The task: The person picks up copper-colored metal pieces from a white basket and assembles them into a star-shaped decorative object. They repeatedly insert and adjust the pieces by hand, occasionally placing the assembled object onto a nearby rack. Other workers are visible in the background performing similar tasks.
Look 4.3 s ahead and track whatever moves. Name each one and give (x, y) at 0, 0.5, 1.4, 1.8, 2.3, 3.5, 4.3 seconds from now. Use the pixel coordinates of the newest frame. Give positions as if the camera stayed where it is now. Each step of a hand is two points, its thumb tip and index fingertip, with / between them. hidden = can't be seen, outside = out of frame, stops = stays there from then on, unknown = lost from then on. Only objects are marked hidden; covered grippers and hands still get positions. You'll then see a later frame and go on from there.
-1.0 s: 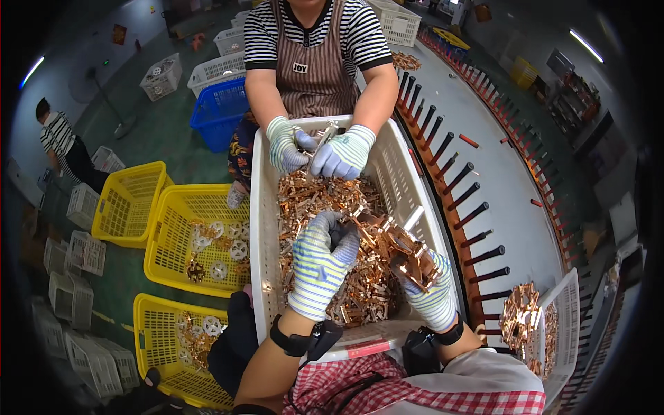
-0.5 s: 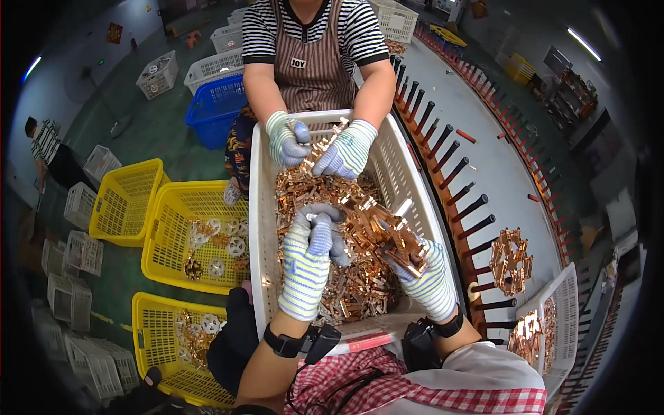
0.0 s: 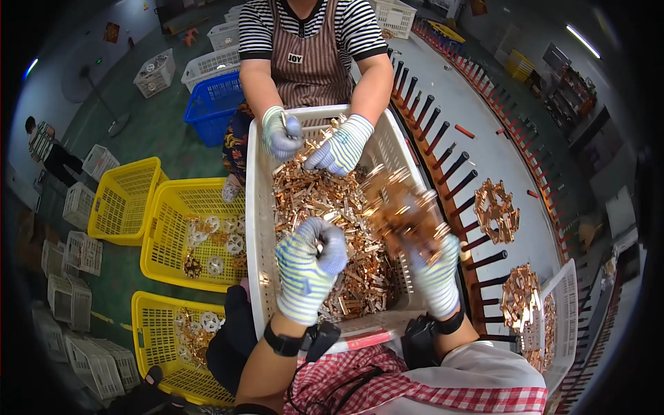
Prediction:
copper star-shaped wheel assembly: (405, 213) (374, 248) (375, 247) (426, 199) (376, 213) (379, 242) (371, 235)
left hand: (338, 229)/(331, 233) (337, 221)/(333, 224) (351, 229)/(349, 230) (354, 242)/(344, 235) (331, 217)/(335, 221) (329, 224)/(331, 221) (317, 218)/(325, 219)
right hand: (400, 251)/(399, 225) (379, 265)/(368, 229) (378, 259)/(367, 226) (412, 229)/(416, 209) (443, 230)/(410, 199) (385, 264)/(383, 228) (378, 257)/(377, 228)

